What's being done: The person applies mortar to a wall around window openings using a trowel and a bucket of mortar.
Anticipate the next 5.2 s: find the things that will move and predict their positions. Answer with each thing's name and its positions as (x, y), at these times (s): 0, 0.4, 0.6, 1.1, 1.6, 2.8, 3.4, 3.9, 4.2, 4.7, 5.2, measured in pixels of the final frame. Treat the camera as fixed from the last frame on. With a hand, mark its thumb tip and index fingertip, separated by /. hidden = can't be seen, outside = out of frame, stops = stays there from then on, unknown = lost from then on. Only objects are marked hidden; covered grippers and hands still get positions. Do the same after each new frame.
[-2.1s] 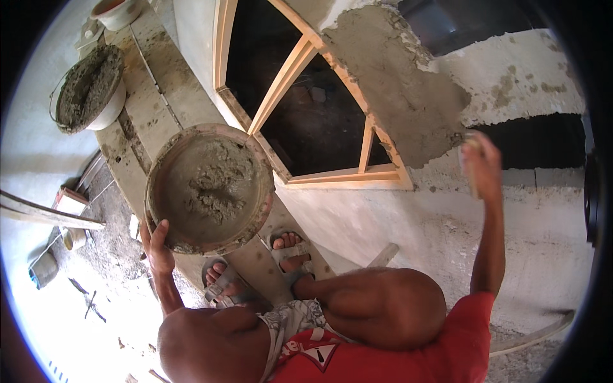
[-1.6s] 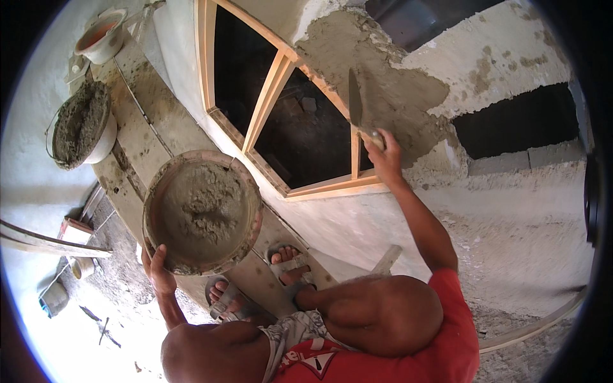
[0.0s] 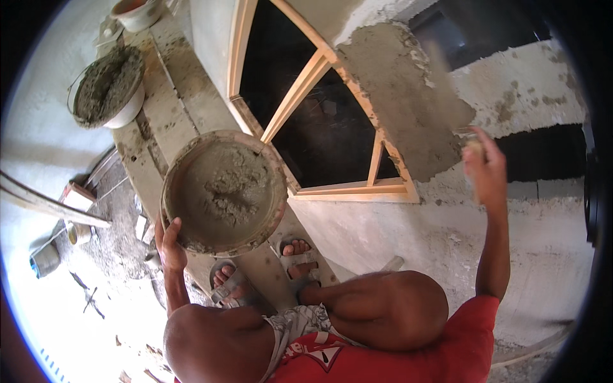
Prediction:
round pinkish mortar bucket: (224, 193) (235, 193) (232, 198) (234, 192) (218, 195) (212, 190) (233, 209) (241, 215) stops
wooden-handled metal trowel: (454, 107) (298, 153) (280, 168) (270, 211) (246, 197) (480, 201) (397, 208) (417, 211) (439, 230) (398, 259) (415, 234)
left hand: (175, 221)/(174, 202) (191, 216)/(183, 206) (200, 220)/(194, 218) (199, 216)/(193, 208) (177, 225)/(174, 206) (208, 236)/(215, 223) (219, 261)/(220, 243) (224, 264)/(224, 242) (223, 263)/(221, 241) (222, 266)/(222, 244) (220, 264)/(222, 246)
right hand: (461, 154)/(460, 133) (343, 165)/(335, 156) (322, 174)/(310, 164) (300, 225)/(293, 206) (288, 214)/(282, 194) (487, 233)/(487, 224) (401, 237)/(407, 226) (416, 236)/(424, 227) (439, 256)/(447, 246) (431, 268)/(432, 253) (430, 258)/(433, 245)

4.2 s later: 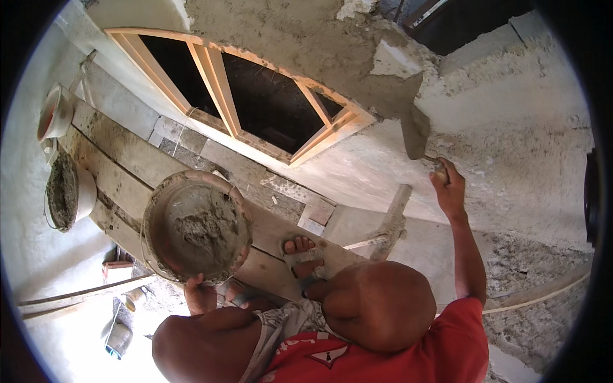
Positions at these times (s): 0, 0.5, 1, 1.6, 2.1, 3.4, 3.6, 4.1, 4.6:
wooden-handled metal trowel: (419, 144) (360, 206) (386, 163) (391, 145) (377, 175) (412, 125) (433, 124) (451, 136) (422, 114)
right hand: (432, 175)/(438, 159) (411, 202)/(403, 182) (417, 185)/(416, 167) (407, 171)/(413, 157) (420, 193)/(416, 170) (427, 165)/(430, 146) (448, 165)/(450, 150) (448, 187)/(452, 169) (436, 159)/(439, 142)

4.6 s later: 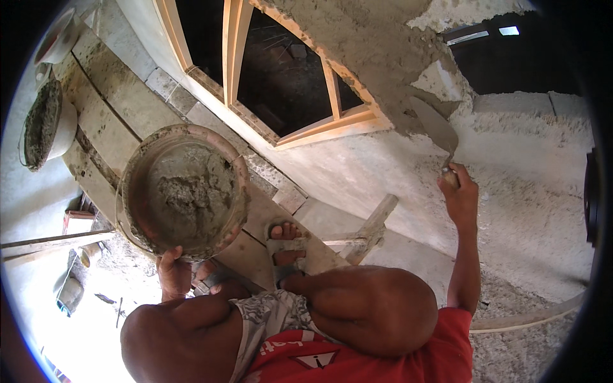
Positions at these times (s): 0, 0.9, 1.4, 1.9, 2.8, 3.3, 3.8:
round pinkish mortar bucket: (184, 192) (185, 192) (184, 193) (184, 193) (208, 191) (206, 190) (191, 187)
wooden-handled metal trowel: (442, 136) (424, 164) (411, 165) (444, 151) (255, 162) (245, 194) (330, 170)
left hand: (175, 249)/(175, 227) (177, 248)/(176, 226) (175, 249)/(174, 227) (176, 250)/(174, 227) (197, 247)/(187, 222) (196, 243)/(188, 220) (169, 242)/(170, 217)
right hand: (443, 181)/(450, 167) (431, 193)/(425, 188) (410, 204)/(417, 191) (444, 192)/(449, 181) (293, 174)/(288, 157) (283, 204)/(282, 188) (381, 209)/(389, 178)

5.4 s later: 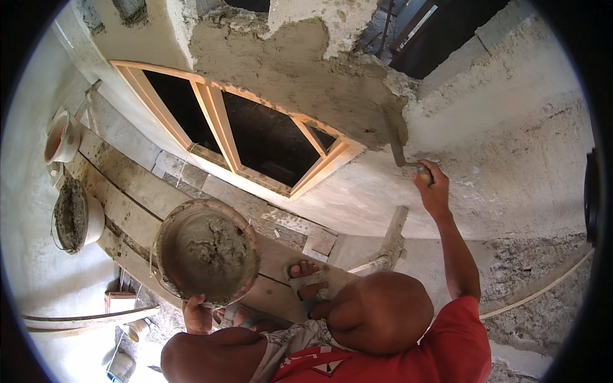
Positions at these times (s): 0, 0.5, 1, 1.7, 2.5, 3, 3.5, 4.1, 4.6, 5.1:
wooden-handled metal trowel: (397, 149) (409, 187) (454, 120) (433, 152) (371, 100) (232, 202) (238, 233) (235, 190) outside (301, 91)
left hand: (201, 297)/(196, 279) (200, 298)/(194, 279) (200, 299)/(194, 279) (200, 298)/(195, 279) (202, 292)/(195, 278) (207, 278)/(186, 259) (215, 277)/(188, 253) (192, 285)/(183, 264) stops
right hand: (416, 177)/(420, 162) (451, 208)/(452, 182) (471, 156)/(469, 141) (455, 179)/(456, 166) (395, 135)/(393, 120) (272, 195)/(261, 185) (267, 235)/(256, 220) (316, 207)/(298, 162) outside (342, 107)/(339, 86)

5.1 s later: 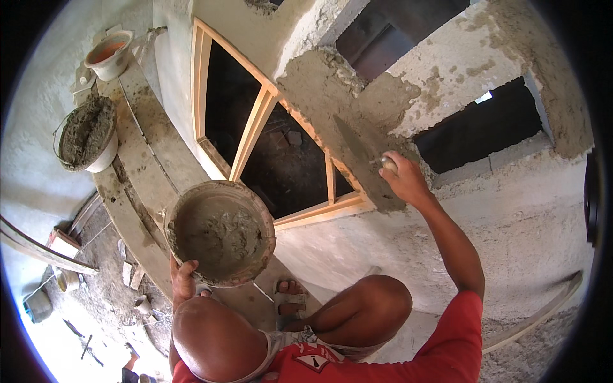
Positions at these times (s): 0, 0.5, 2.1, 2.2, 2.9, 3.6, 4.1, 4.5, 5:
round pinkish mortar bucket: (220, 234) (221, 234) (241, 234) (241, 234) (222, 233) stops
wooden-handled metal trowel: (360, 148) (417, 129) (253, 238) (255, 239) (328, 194) (486, 102) (384, 143) (418, 123) (442, 120)
left hand: (192, 265)/(184, 242) (191, 264)/(186, 242) (227, 265)/(208, 229) (227, 265)/(207, 230) (191, 263)/(183, 239) (185, 264)/(178, 241) (188, 263)/(183, 244) (187, 262)/(181, 241) (190, 263)/(181, 239)
right hand: (384, 173)/(386, 157) (438, 162)/(444, 145) (282, 246)/(272, 232) (283, 247)/(273, 233) (378, 227)/(377, 195) (497, 142)/(495, 124) (409, 172)/(410, 155) (445, 152)/(447, 136) (470, 152)/(472, 134)

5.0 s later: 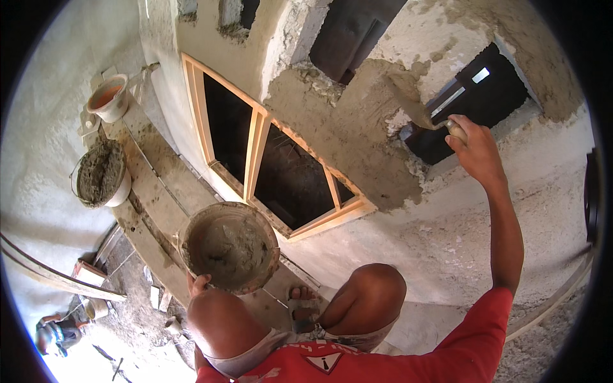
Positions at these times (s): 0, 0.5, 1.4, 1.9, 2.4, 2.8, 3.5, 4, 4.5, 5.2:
round pinkish mortar bucket: (230, 248) (232, 248) (233, 247) (231, 247) (230, 249) (231, 249) (231, 249) (234, 247) (247, 245) (235, 248)
wooden-handled metal trowel: (418, 112) (422, 124) (355, 186) (391, 164) (401, 156) (387, 172) (386, 145) (328, 211) (268, 234) (261, 247)
left hand: (206, 278)/(197, 257) (205, 276)/(198, 258) (205, 275)/(197, 259) (208, 275)/(201, 256) (205, 277)/(199, 259) (205, 277)/(199, 259) (206, 277)/(200, 257) (210, 273)/(203, 256) (231, 269)/(217, 245) (212, 274)/(203, 257)
right hand: (452, 138)/(452, 119) (456, 153)/(458, 131) (394, 200)/(387, 178) (414, 192)/(416, 178) (421, 184)/(423, 169) (410, 194)/(410, 178) (418, 185)/(420, 164) (366, 224)/(359, 204) (294, 233)/(293, 230) (301, 254)/(295, 240)

